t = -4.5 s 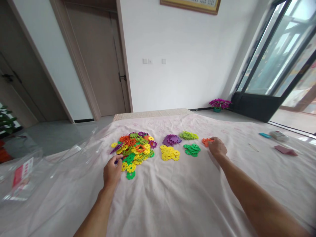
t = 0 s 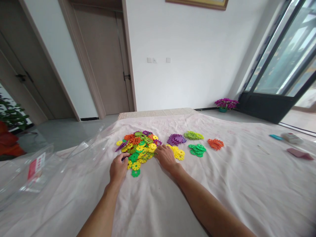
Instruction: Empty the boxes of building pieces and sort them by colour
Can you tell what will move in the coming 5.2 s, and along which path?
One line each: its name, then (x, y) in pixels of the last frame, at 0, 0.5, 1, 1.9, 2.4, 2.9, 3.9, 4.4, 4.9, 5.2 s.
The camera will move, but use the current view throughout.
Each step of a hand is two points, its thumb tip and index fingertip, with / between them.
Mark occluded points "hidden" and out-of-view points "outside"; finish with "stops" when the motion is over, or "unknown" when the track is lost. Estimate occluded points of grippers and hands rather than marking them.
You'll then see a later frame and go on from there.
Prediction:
lime green snowflake piece: hidden (154, 150) (184, 133) hidden hidden hidden hidden hidden hidden hidden
yellow snowflake piece: hidden hidden hidden (153, 150) (155, 149) (168, 148) hidden hidden hidden hidden
yellow snowflake piece: hidden hidden hidden hidden hidden hidden (150, 149) (160, 146) hidden hidden
right hand: (155, 156)/(156, 155) (156, 148)/(156, 151) (188, 134)/(187, 135) (157, 150)/(156, 150) (159, 148)/(159, 149) (176, 148)/(173, 148) (152, 151)/(153, 152) (163, 145)/(161, 146) unknown

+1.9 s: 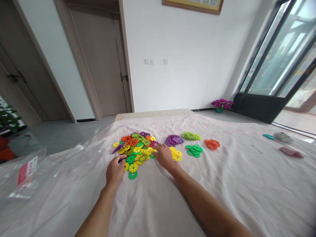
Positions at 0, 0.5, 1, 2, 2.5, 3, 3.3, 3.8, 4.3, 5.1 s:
yellow snowflake piece: (151, 151) (152, 150) (166, 149) hidden hidden hidden hidden hidden hidden hidden
yellow snowflake piece: hidden hidden hidden (147, 151) (157, 147) hidden hidden hidden hidden hidden
green snowflake piece: (153, 156) (153, 156) (153, 156) (153, 156) (153, 156) (153, 156) (153, 156) (152, 154) (172, 142) hidden
right hand: (154, 152)/(154, 151) (156, 149)/(156, 151) (173, 149)/(170, 149) (149, 153)/(150, 154) (160, 146)/(159, 147) unknown

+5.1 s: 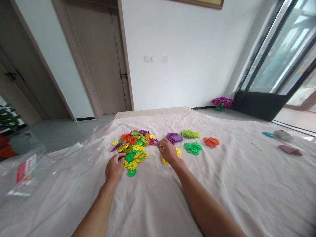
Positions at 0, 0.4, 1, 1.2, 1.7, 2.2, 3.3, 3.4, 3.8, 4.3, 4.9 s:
lime green snowflake piece: (146, 155) (152, 149) (161, 140) (179, 131) (215, 141) hidden hidden hidden hidden hidden hidden
yellow snowflake piece: hidden hidden (148, 163) (148, 163) (148, 163) (148, 163) (148, 163) (148, 163) (148, 163) (159, 151) hidden
right hand: (159, 146)/(157, 145) (142, 161)/(142, 159) (165, 137)/(163, 141) (183, 133)/(181, 135) (205, 138)/(208, 140) unknown

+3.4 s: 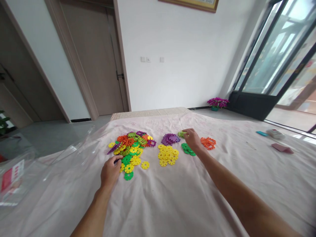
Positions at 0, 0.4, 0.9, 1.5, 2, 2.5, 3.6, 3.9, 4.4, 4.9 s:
yellow snowflake piece: (145, 165) (145, 165) (157, 152) hidden hidden hidden hidden hidden hidden hidden
yellow snowflake piece: (129, 169) (129, 169) (129, 169) (129, 169) (129, 169) (129, 169) (127, 170) (128, 169) (157, 153) hidden
left hand: (119, 160)/(122, 157) (119, 160)/(122, 157) (119, 161)/(122, 158) (120, 160)/(122, 157) (119, 160)/(122, 157) (119, 160)/(122, 157) (119, 161)/(122, 157) (119, 161)/(122, 157) (117, 160)/(119, 156) (115, 165)/(118, 159)
right hand: (184, 134)/(182, 132) (143, 167)/(145, 163) (158, 149)/(156, 149) (149, 158)/(148, 156) (139, 162)/(140, 162) (143, 156)/(144, 159) (127, 181)/(125, 171) (128, 178)/(130, 177) (157, 148)/(156, 148) (127, 184)/(124, 169)

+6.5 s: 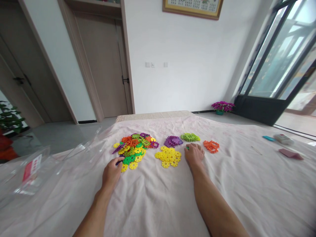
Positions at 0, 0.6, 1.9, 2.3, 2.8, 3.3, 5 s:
purple snowflake piece: (155, 145) (155, 145) (168, 136) hidden hidden hidden hidden
lime green snowflake piece: hidden hidden hidden (147, 146) (165, 136) (184, 136) hidden
yellow snowflake piece: (153, 140) (153, 140) (153, 140) (153, 140) (153, 140) (153, 140) (161, 148)
right hand: (187, 148)/(187, 146) (171, 141)/(171, 146) (170, 136)/(169, 135) (151, 150)/(145, 150) (168, 138)/(167, 136) (185, 139)/(183, 135) (159, 145)/(157, 147)

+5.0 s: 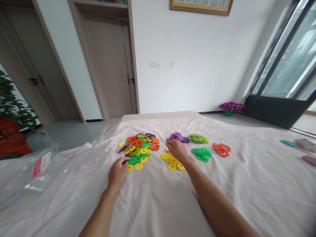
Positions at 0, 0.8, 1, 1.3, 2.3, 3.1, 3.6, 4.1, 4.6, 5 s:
yellow snowflake piece: hidden hidden (145, 160) (144, 158) (143, 159) (166, 153) hidden hidden hidden hidden
green snowflake piece: hidden hidden hidden hidden hidden hidden hidden (146, 155) (185, 142) hidden
right hand: (166, 146)/(164, 148) (146, 161)/(144, 160) (146, 162)/(144, 160) (145, 164)/(143, 155) (144, 163)/(145, 164) (168, 149)/(166, 150) (147, 159)/(144, 156) (147, 157)/(146, 159) (189, 140)/(185, 140) (184, 142)/(180, 142)

